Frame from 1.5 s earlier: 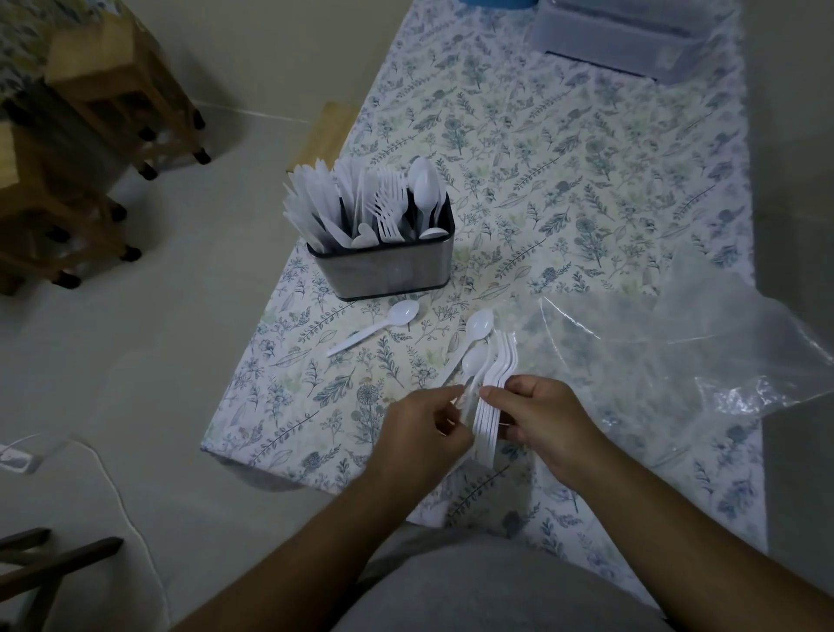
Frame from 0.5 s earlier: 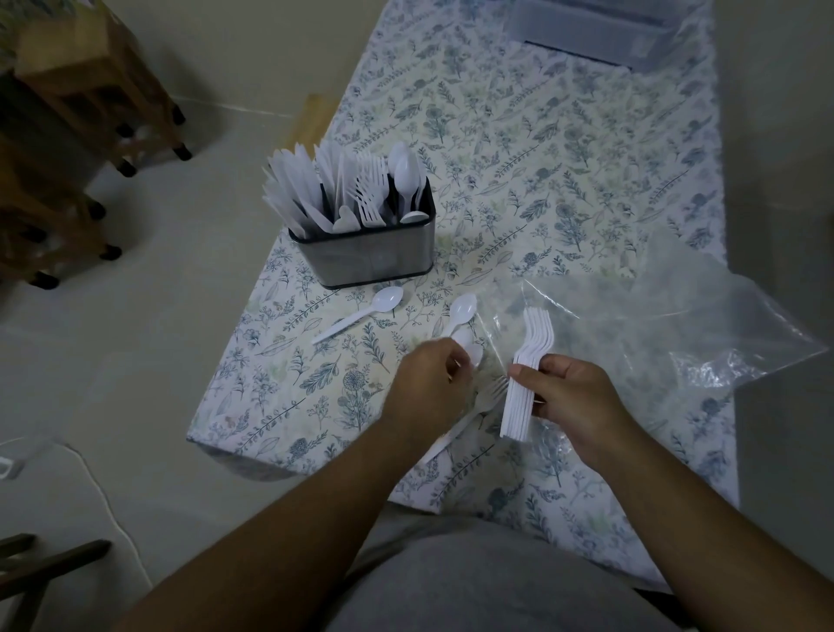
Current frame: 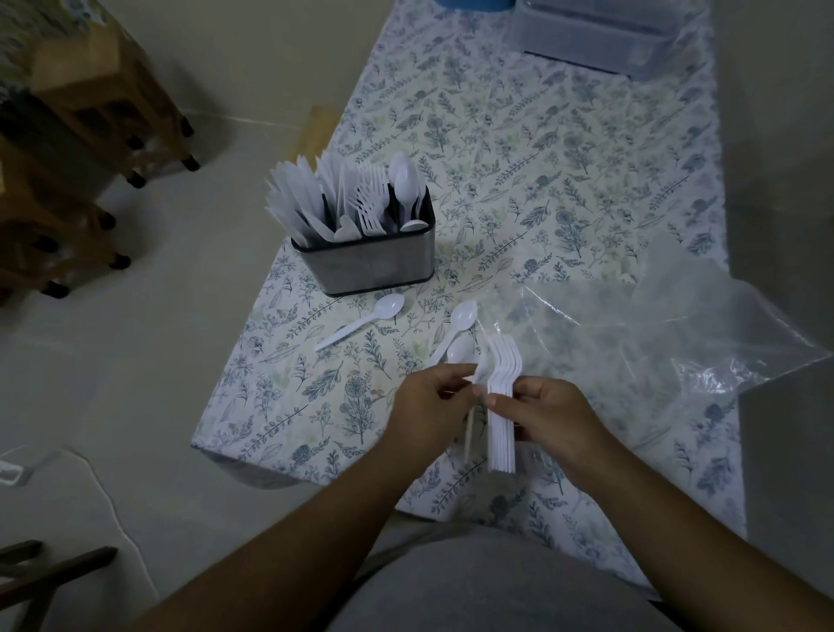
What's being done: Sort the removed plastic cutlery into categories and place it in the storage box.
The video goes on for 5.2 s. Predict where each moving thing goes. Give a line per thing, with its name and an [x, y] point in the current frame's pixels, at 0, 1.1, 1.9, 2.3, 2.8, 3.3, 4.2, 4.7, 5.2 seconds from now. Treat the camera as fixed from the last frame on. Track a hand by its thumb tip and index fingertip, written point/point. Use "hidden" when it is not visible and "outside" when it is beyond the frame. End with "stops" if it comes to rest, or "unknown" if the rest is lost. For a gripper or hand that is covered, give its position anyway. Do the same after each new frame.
stack of white plastic forks: [502, 399] [413, 258] [373, 204] stops
white plastic spoon: [364, 321] [364, 321] [364, 321] [366, 324] [508, 376] [510, 380] [517, 412] [529, 421] [502, 395]
white plastic spoon: [451, 334] [451, 334] [451, 334] [451, 334] [449, 330] [497, 380] hidden hidden hidden
white plastic spoon: [435, 396] [435, 396] [435, 396] [435, 396] [435, 396] [459, 405] [501, 419] hidden hidden
left hand: [476, 388]/[476, 368] [402, 260]/[408, 235] [333, 186]/[341, 146] [351, 336]/[344, 332] [447, 316]/[441, 319] [482, 343]/[488, 350] [483, 367]/[489, 372] [456, 357]/[452, 342] [485, 364]/[486, 356]
right hand: [487, 396]/[484, 388] [406, 268]/[396, 259] [405, 213]/[416, 200] [436, 317]/[428, 311] [502, 360]/[485, 357] [496, 347]/[491, 340] [513, 378]/[495, 372] [517, 395]/[510, 376] [501, 373]/[487, 345]

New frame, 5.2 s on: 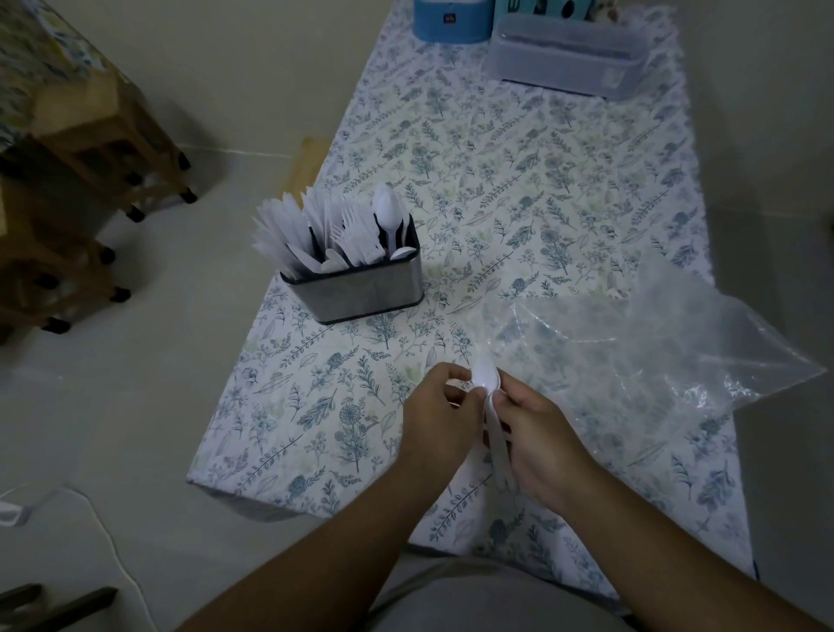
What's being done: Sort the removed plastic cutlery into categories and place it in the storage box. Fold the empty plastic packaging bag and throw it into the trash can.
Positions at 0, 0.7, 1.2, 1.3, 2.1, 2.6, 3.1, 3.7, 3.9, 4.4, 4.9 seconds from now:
white plastic spoon: [494, 417] [374, 136] hidden hidden hidden hidden hidden hidden hidden hidden hidden
clear plastic bag: [645, 352] [645, 352] [645, 352] [645, 352] [542, 426] [533, 423] [530, 420] [532, 418] [538, 422] [531, 432] [537, 442]
left hand: [474, 386]/[475, 379] [367, 122]/[375, 89] [400, 206]/[404, 172] [464, 270]/[478, 248] [505, 403]/[496, 354] [512, 413]/[517, 311] [512, 348]/[520, 323] [501, 440]/[500, 315] [484, 358]/[462, 328] [479, 364]/[471, 350] [471, 377]/[475, 384]
right hand: [491, 395]/[476, 367] [388, 150]/[395, 93] [434, 238]/[432, 213] [485, 294]/[481, 278] [552, 488]/[571, 406] [551, 461]/[566, 366] [572, 403]/[571, 324] [561, 466]/[567, 364] [609, 412]/[626, 376] [616, 424]/[621, 415] [647, 417]/[620, 420]

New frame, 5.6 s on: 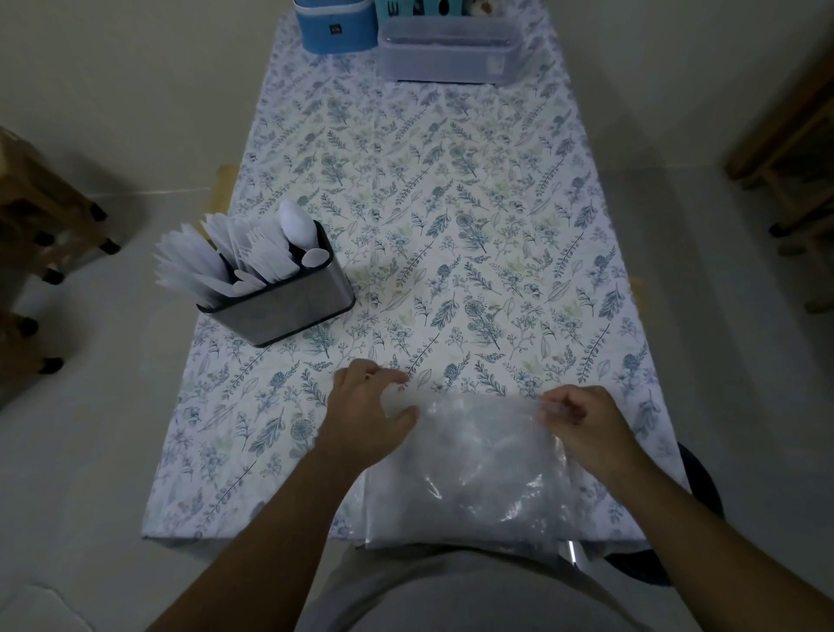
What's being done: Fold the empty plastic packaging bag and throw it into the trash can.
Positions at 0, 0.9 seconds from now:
clear plastic bag: [469, 469] [746, 482]
left hand: [415, 409]/[410, 389] [762, 499]/[764, 477]
right hand: [541, 417]/[538, 406] [828, 568]/[796, 539]

